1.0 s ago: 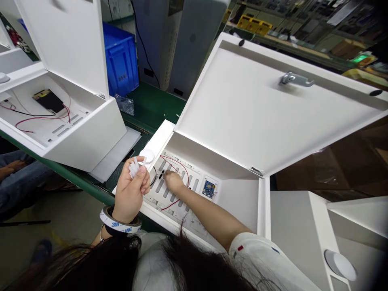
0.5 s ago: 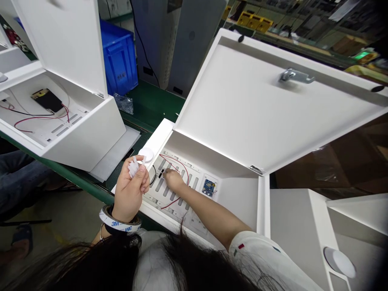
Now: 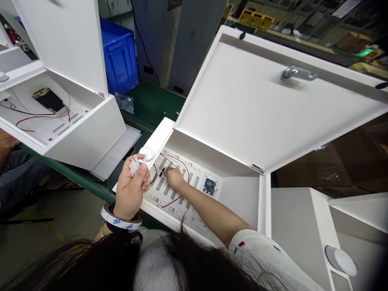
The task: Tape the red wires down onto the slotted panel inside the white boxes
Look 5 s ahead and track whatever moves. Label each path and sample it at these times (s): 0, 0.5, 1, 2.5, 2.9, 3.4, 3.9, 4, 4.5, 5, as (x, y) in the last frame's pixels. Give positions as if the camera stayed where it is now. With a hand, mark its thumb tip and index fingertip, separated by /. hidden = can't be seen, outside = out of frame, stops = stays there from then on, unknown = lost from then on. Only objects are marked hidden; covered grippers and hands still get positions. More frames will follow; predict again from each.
bunch of white tape strips: (135, 166) (134, 165) (134, 165) (139, 171) (149, 178) (137, 164) (138, 164) stops
left hand: (147, 162)/(144, 159) (147, 163)/(144, 159) (148, 163)/(144, 158) (157, 170)/(153, 174) (170, 182)/(162, 185) (146, 164)/(148, 160) (147, 163)/(147, 162) (148, 163)/(148, 162) stops
right hand: (169, 176)/(165, 177) (167, 172)/(163, 172) (168, 175)/(164, 174) (169, 155)/(164, 156) (167, 189)/(166, 185) (172, 174)/(167, 173) (165, 176)/(160, 175) (166, 177)/(160, 175) (164, 177)/(161, 179) (163, 177)/(159, 174)

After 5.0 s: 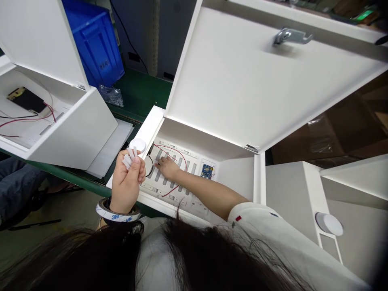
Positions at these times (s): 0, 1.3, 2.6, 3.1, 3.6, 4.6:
bunch of white tape strips: (130, 158) (146, 160) (138, 154) stops
left hand: (140, 156)/(140, 155) (156, 159)/(154, 168) (148, 156)/(145, 142) stops
right hand: (160, 168)/(156, 165) (162, 160)/(164, 161) (179, 171)/(175, 172) (178, 172)/(172, 171) (175, 170)/(168, 169) (158, 190)/(159, 193)

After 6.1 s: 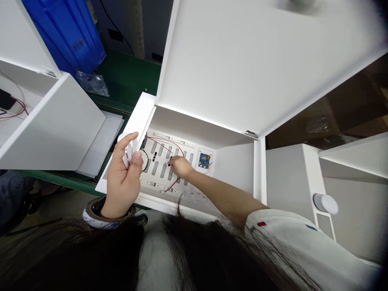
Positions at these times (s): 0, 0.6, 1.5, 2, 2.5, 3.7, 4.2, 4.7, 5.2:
bunch of white tape strips: (129, 152) (130, 152) hidden hidden (141, 156) hidden (131, 159) stops
right hand: (173, 165)/(168, 166) (173, 166)/(168, 166) (168, 164)/(166, 165) (179, 168)/(175, 167) (177, 153)/(172, 152) (200, 150)/(197, 149) (189, 166)/(186, 165) (191, 168)/(187, 169) (192, 169)/(186, 169)

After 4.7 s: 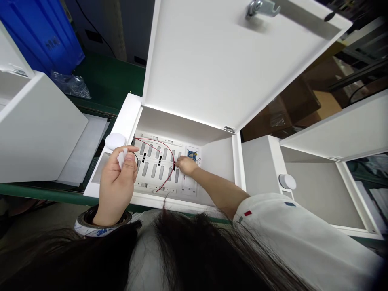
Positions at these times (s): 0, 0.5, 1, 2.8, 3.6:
bunch of white tape strips: (122, 158) (123, 158) (123, 158) hidden (130, 161)

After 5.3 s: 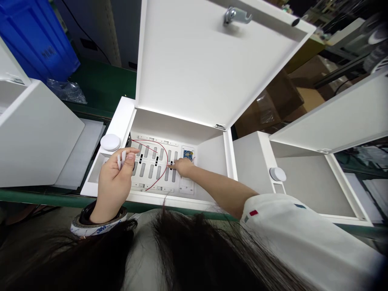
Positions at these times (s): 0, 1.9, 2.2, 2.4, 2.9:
right hand: (180, 169)/(169, 166) (165, 165)/(155, 163) (172, 167)/(159, 165) (169, 167)/(164, 165) (152, 165)/(142, 160)

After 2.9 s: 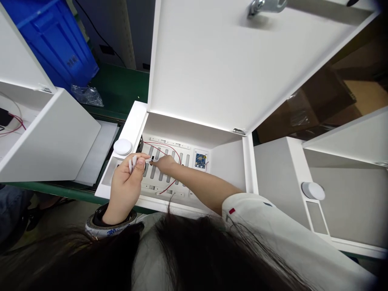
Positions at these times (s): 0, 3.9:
white lidded box with blue circuit board: (185, 164) (164, 180)
right hand: (162, 168)/(153, 163) (97, 177)/(99, 174)

